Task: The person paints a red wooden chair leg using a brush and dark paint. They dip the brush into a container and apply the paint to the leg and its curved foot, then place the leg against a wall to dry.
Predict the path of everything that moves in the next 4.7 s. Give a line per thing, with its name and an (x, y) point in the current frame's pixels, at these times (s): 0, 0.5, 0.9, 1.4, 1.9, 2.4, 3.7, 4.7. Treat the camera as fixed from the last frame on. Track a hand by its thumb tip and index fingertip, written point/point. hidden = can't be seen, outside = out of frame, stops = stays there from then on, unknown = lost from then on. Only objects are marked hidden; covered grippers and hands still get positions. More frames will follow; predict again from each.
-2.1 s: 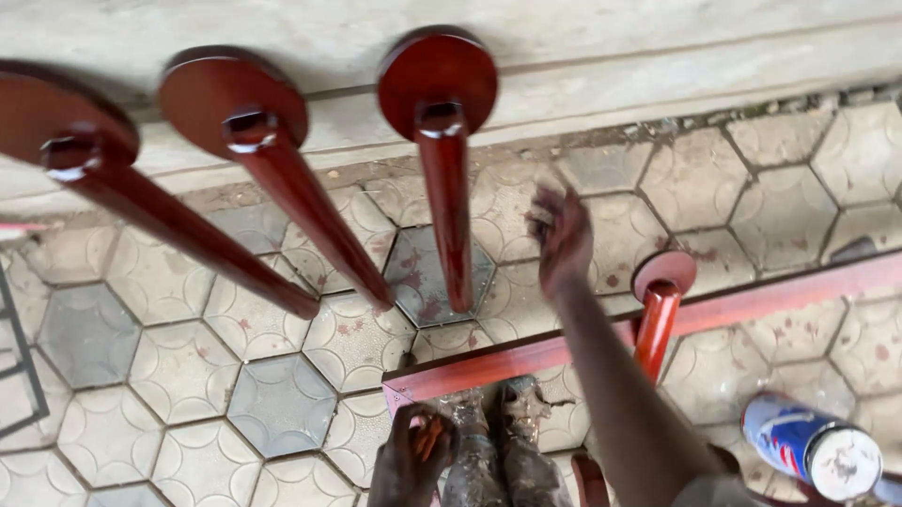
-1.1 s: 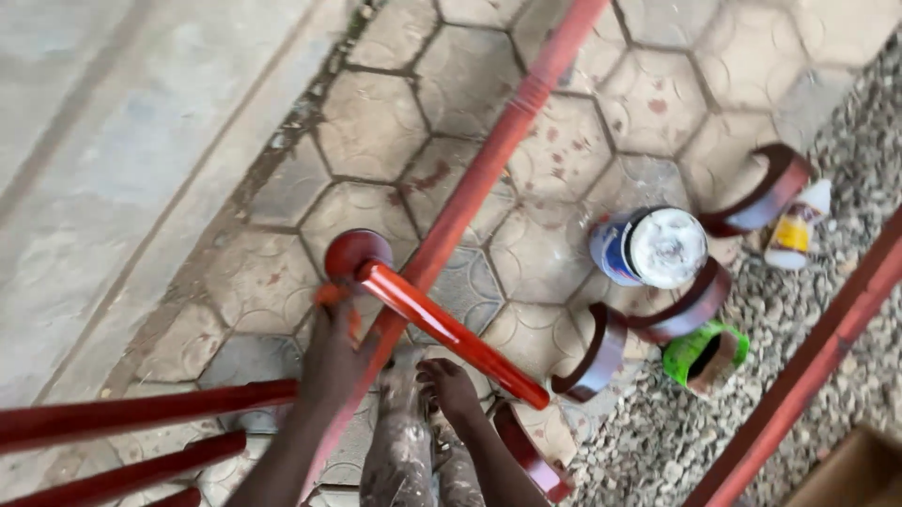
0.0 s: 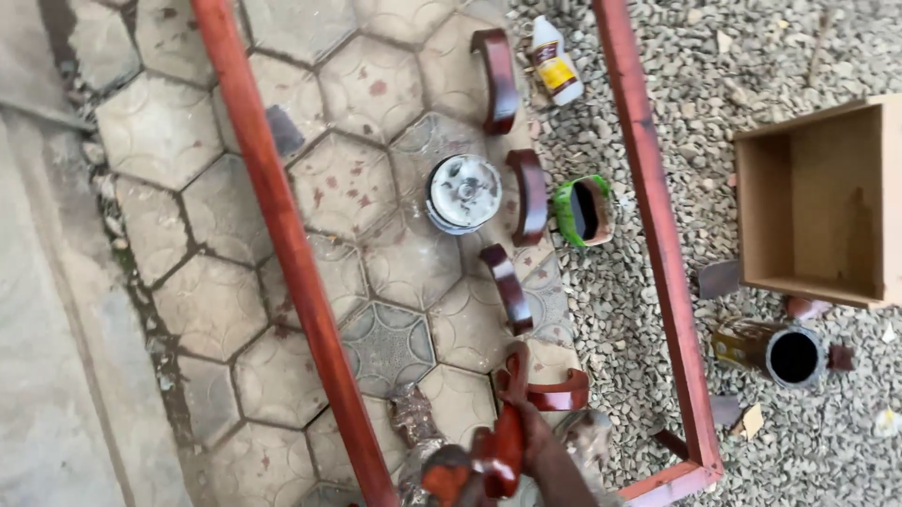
red wooden chair leg with round disc end: (505, 437) (494, 465) (633, 411) outside (714, 239) (815, 291) (841, 506) outside
stained orange cloth pad: hidden (469, 427) (594, 388) (877, 300) (813, 246) (774, 282) outside outside
right hand: (501, 397)/(495, 410) (490, 418)/(475, 420) (606, 350)/(562, 359) (862, 313)/(810, 305) (724, 287)/(698, 280) (801, 306)/(773, 287) outside outside

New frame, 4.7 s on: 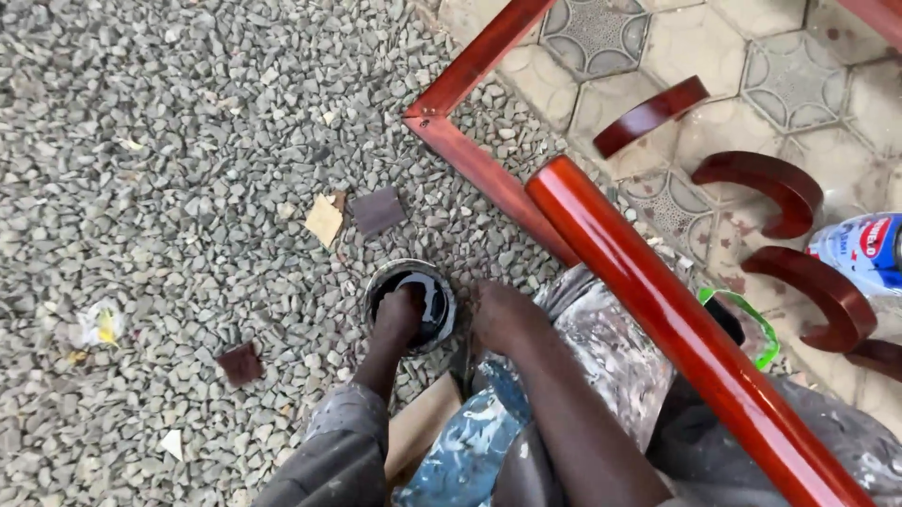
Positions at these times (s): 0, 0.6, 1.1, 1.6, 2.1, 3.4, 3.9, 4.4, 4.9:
red wooden chair leg with round disc end: (705, 352) (705, 352) (810, 412) (829, 462) (820, 438) (728, 359) (737, 341) (694, 336) (672, 331)
stained orange cloth pad: (411, 294) (410, 275) (439, 303) (544, 245) (551, 198) (498, 170) (590, 232) (488, 132) (602, 267)
left hand: (422, 309)/(415, 300) (414, 291)/(404, 297) (453, 259)/(447, 288) (545, 239)/(541, 208) (594, 198)/(584, 184) (515, 179)/(534, 163) (579, 232)/(618, 215) (516, 124)/(505, 105) (608, 268)/(613, 252)
right hand: (473, 307)/(471, 304) (473, 281)/(470, 281) (666, 308)/(724, 263) (712, 375)/(758, 332) (689, 347)/(731, 290) (714, 398)/(731, 316) (724, 380)/(740, 296) (688, 384)/(696, 308) (676, 373)/(670, 328)

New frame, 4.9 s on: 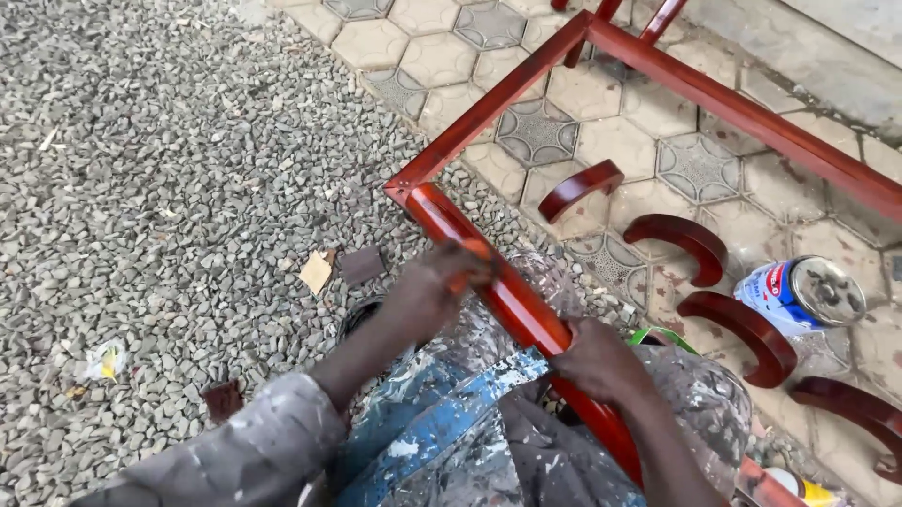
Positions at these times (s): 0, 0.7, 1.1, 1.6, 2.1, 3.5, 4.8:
red wooden chair leg with round disc end: (552, 341) (551, 341) (551, 343) (537, 353) (556, 346) (562, 347) (613, 367)
stained orange cloth pad: (469, 268) (434, 189) (427, 157) (432, 169) (370, 206) (376, 369) (462, 267)
left hand: (473, 267)/(476, 257) (441, 208)/(452, 203) (435, 180)/(431, 174) (434, 193)/(428, 186) (376, 216)/(366, 211) (376, 346)/(382, 359) (456, 267)/(462, 234)
right hand: (552, 369)/(554, 341) (557, 372)/(559, 347) (557, 366)/(557, 329) (553, 381)/(554, 337) (539, 375)/(560, 338) (497, 389)/(497, 340) (583, 387)/(596, 364)

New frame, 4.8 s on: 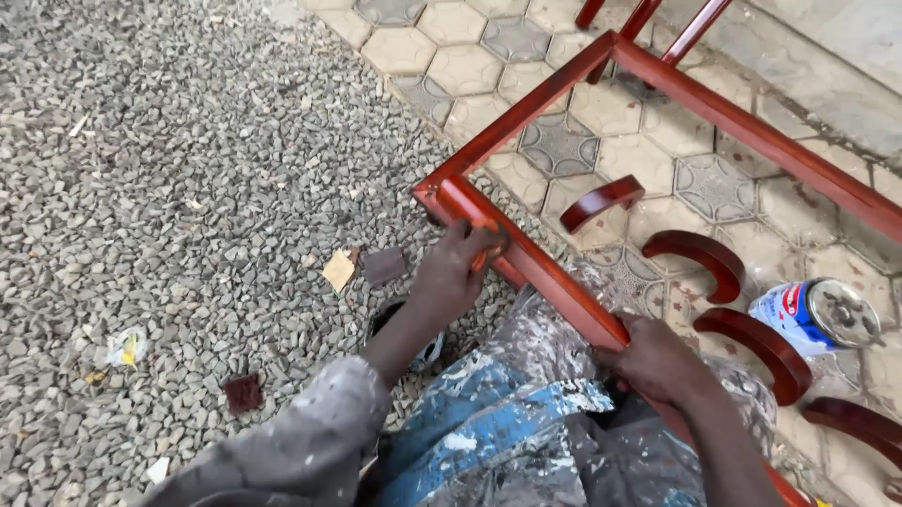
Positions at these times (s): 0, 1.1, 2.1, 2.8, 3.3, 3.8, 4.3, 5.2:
red wooden chair leg with round disc end: (620, 345) (613, 336) (600, 327) (601, 321) (604, 310) (601, 320) (605, 325) (592, 319)
stained orange cloth pad: (486, 246) (406, 165) (453, 198) (438, 174) (447, 160) (475, 186) (491, 211) (426, 162)
left hand: (481, 246)/(489, 216) (418, 172)/(424, 166) (460, 207)/(456, 199) (446, 177)/(438, 168) (453, 181)/(450, 170) (471, 201)/(486, 188) (485, 217)/(500, 201) (432, 161)/(430, 152)
right hand: (592, 360)/(604, 343) (586, 351)/(603, 333) (584, 350)/(596, 351) (589, 342)/(593, 339) (596, 339)/(597, 335) (590, 343)/(592, 340) (582, 342)/(595, 342) (583, 344)/(583, 343)

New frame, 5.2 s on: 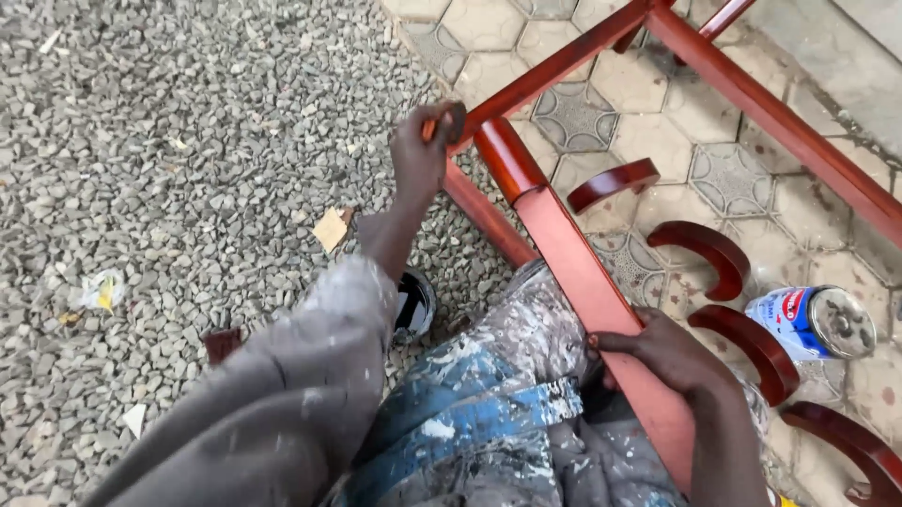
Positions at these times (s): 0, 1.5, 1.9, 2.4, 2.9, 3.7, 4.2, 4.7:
red wooden chair leg with round disc end: (609, 313) (605, 330) (602, 344) (574, 325) (614, 347) (624, 332) (610, 318) (623, 346)
stained orange cloth pad: (443, 124) (409, 166) (395, 322) (391, 299) (401, 294) (556, 225) (698, 371) (505, 149)
left hand: (449, 124)/(448, 112) (421, 167)/(412, 164) (405, 327)/(397, 305) (393, 305)/(383, 314) (402, 269)/(405, 283) (562, 229)/(559, 229) (663, 380)/(660, 365) (517, 148)/(507, 149)
right hand: (597, 340)/(596, 336) (592, 352)/(615, 341) (586, 367)/(621, 327) (609, 388)/(639, 341) (604, 407)/(647, 348) (675, 454)/(716, 411) (680, 451)/(736, 425) (669, 454)/(731, 429)

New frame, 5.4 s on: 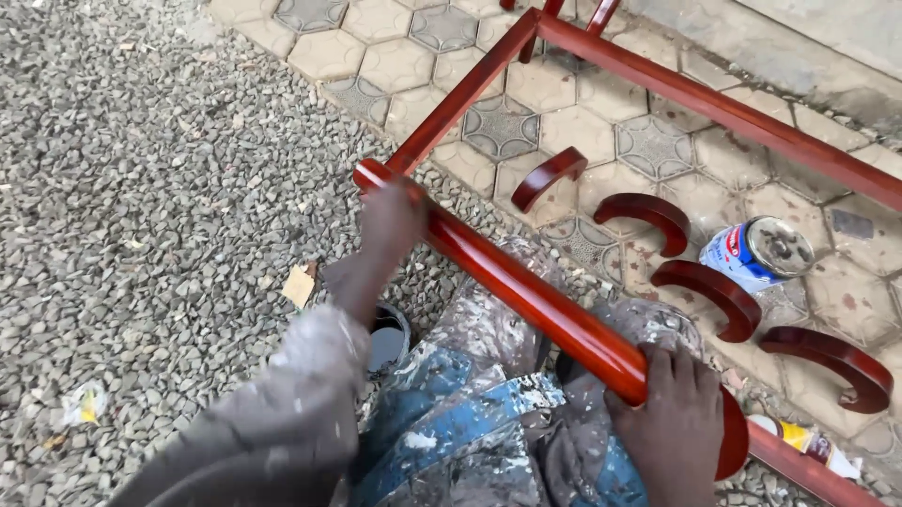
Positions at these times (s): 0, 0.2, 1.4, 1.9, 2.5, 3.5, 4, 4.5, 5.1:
red wooden chair leg with round disc end: (543, 303) (528, 296) (535, 281) (530, 281) (538, 293) (472, 276) (459, 269) (434, 268) (423, 285)
stained orange cloth pad: (411, 199) (585, 331) (540, 306) (418, 220) (357, 190) (375, 350) (378, 335) (383, 314) (388, 261)
left hand: (420, 198)/(421, 202) (566, 341)/(570, 334) (536, 320)/(550, 295) (424, 224)/(424, 215) (369, 190)/(372, 191) (379, 362)/(372, 352) (384, 371)/(383, 381) (386, 301)/(383, 295) (394, 264)/(399, 268)
right hand: (612, 394)/(648, 349) (616, 379)/(639, 360) (625, 371)/(649, 363) (625, 378)/(633, 358) (624, 386)/(636, 351) (510, 291)/(511, 266) (495, 280)/(527, 266) (503, 265)/(520, 240) (480, 284)/(491, 265)

